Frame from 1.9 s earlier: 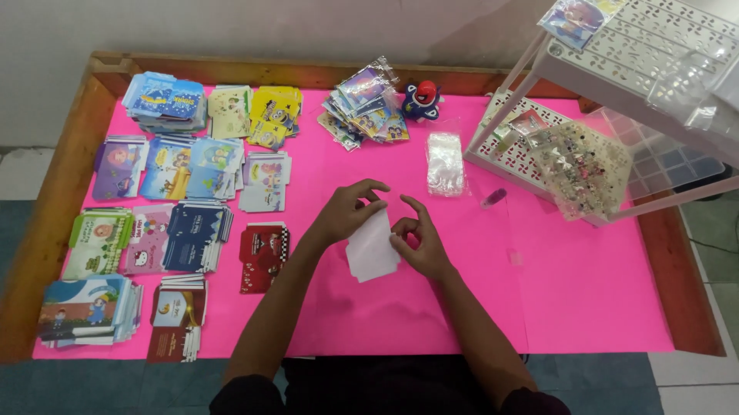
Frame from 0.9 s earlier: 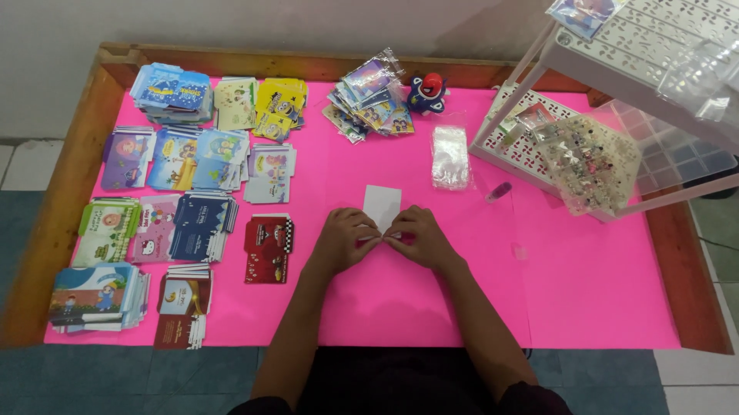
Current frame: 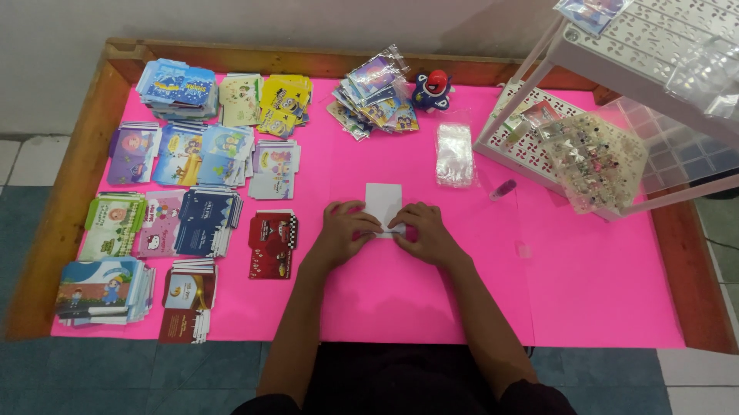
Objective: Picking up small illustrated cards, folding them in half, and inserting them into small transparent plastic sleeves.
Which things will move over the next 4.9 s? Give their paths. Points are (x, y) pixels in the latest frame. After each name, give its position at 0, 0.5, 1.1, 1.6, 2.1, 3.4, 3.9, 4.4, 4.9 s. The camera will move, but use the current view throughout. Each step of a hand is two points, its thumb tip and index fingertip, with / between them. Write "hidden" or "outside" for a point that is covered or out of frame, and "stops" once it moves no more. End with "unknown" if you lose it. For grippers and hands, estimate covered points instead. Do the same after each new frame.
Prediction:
left hand: (373, 236)/(379, 233) (366, 234)/(378, 232) (371, 236)/(384, 232) (375, 234)/(377, 232) (384, 232)/(376, 232) (373, 225)/(374, 214) stops
right hand: (395, 237)/(393, 229) (406, 238)/(393, 226) (393, 240)/(390, 222) (395, 236)/(393, 232) (390, 235)/(393, 230) (390, 233)/(393, 225) (405, 216)/(406, 204) (406, 212)/(408, 201) (413, 206)/(406, 192)

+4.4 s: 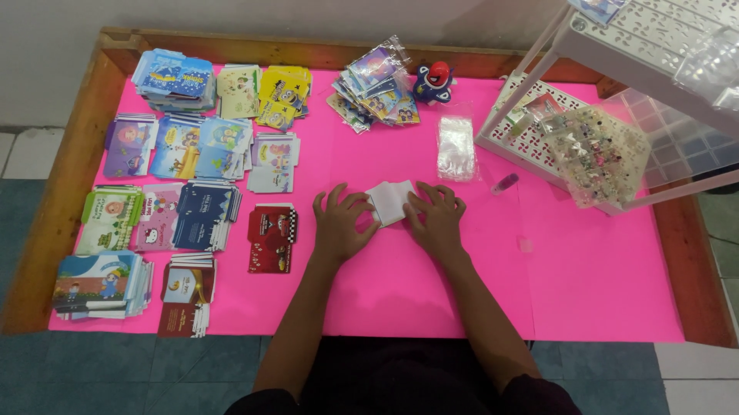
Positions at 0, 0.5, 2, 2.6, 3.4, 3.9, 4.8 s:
right hand: (405, 206)/(408, 195) (413, 200)/(405, 186) (384, 226)/(386, 209) (383, 226)/(385, 208) (403, 225)/(405, 218) (402, 224)/(404, 200) (398, 225)/(399, 207)

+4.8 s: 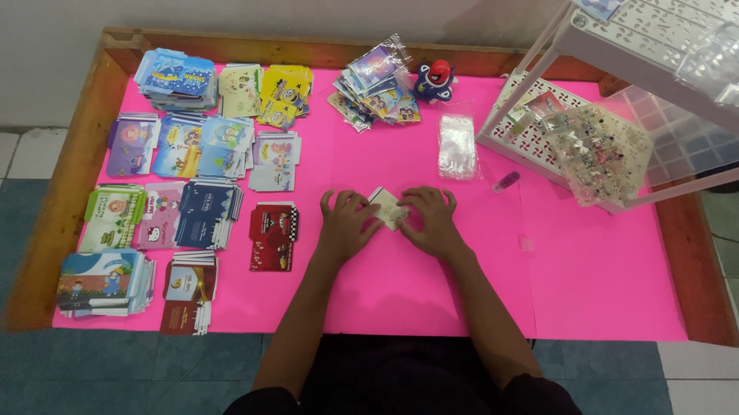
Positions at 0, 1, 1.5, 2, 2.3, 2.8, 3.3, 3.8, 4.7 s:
small purple glue bottle: (506, 181) (506, 181) (494, 173) (410, 212) (401, 223) (407, 217) (416, 213) (404, 209) (493, 174)
left hand: (378, 221)/(377, 209) (374, 216)/(373, 209) (370, 211)/(369, 209) (361, 205)/(359, 203) (360, 206)/(359, 203) (360, 205)/(359, 203) (363, 206)/(362, 203) (364, 207)/(364, 203) (379, 220)/(382, 214)
right hand: (398, 223)/(399, 206) (480, 179)/(508, 171) (485, 179)/(497, 171) (400, 215)/(404, 201) (391, 229)/(395, 215) (397, 223)/(400, 210) (403, 214)/(409, 203) (395, 210)/(402, 197) (480, 184)/(493, 169)

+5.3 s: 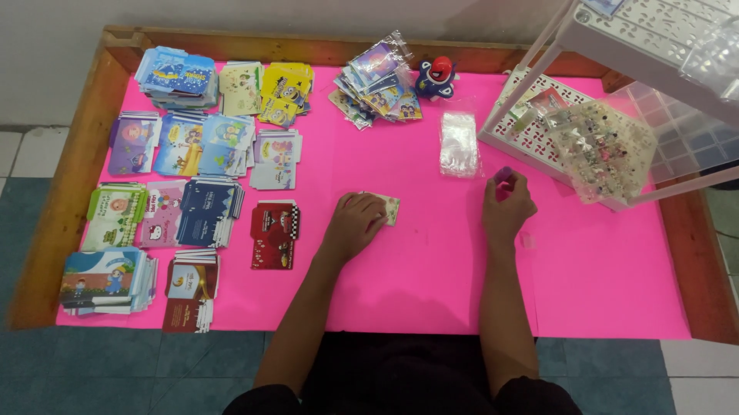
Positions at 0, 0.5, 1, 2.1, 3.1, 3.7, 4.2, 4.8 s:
right hand: (491, 182)/(502, 175) (481, 176)/(513, 166) (390, 213)/(389, 195) (385, 213)/(387, 205) (399, 214)/(399, 216) (447, 184)/(453, 165) (448, 180)/(449, 176) (442, 183)/(449, 179)

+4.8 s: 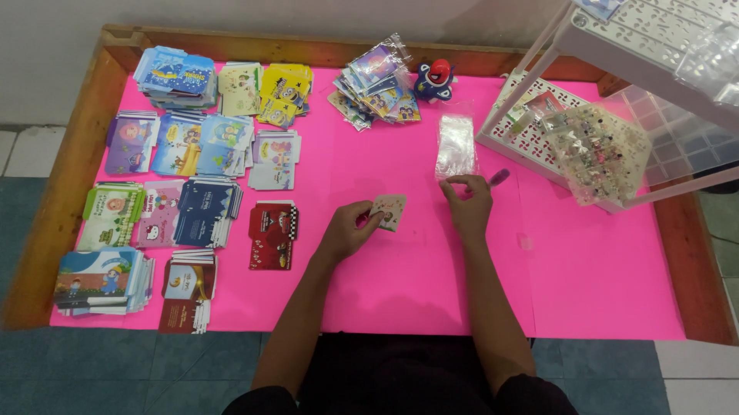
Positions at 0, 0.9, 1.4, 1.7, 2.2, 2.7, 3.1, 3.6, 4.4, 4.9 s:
cream illustrated card: (388, 212) (393, 215) (399, 223) (391, 233) (391, 229) (391, 227) (384, 232) (416, 200) (402, 202) (395, 208)
clear plastic sleeve: (456, 152) (395, 203) (386, 202) (386, 196) (379, 196) (390, 202) (383, 208) (384, 228) stops
left hand: (380, 218)/(374, 224) (383, 217)/(382, 219) (367, 203)/(377, 201) (381, 213)/(381, 200) (364, 201)/(368, 201) (370, 211)/(376, 213) (378, 212)/(382, 215) (386, 223)/(387, 219) (389, 223)/(385, 220) (384, 218)/(384, 221)
right hand: (442, 185)/(448, 181) (402, 207)/(408, 202) (404, 225)/(407, 222) (395, 236)/(396, 233) (395, 232)/(397, 229) (394, 228)/(401, 227) (392, 234)/(396, 231) (427, 203)/(424, 198) (406, 209)/(410, 211) (400, 212)/(404, 211)

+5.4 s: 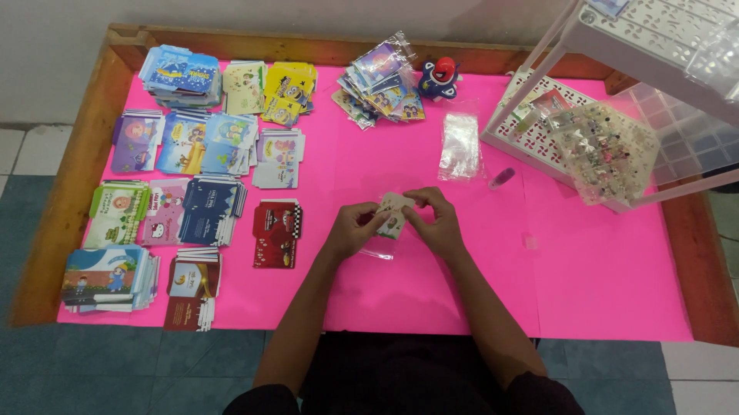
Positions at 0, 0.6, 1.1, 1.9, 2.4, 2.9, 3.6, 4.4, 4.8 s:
cream illustrated card: (393, 216) (385, 224) (393, 144) (371, 63) stops
clear plastic sleeve: (386, 232) (385, 218) (395, 139) (377, 58) stops
blue illustrated card: (98, 277) (98, 277) (98, 277) (98, 277) (98, 277) (98, 277) (114, 267) (339, 192) (405, 216)
left hand: (388, 215)/(390, 220) (383, 211)/(387, 203) (369, 198)/(376, 196) (369, 202)/(375, 202) (104, 266)/(75, 261) (72, 349)/(54, 341) (109, 259)/(93, 248) (320, 183)/(323, 168) (385, 187)/(410, 192)
right hand: (403, 210)/(406, 194) (397, 213)/(410, 179) (414, 149)/(414, 149) (391, 153)/(391, 140) (412, 218)/(407, 206) (417, 219)/(412, 207) (412, 219)/(408, 207) (417, 217)/(413, 203) (426, 213)/(428, 190)

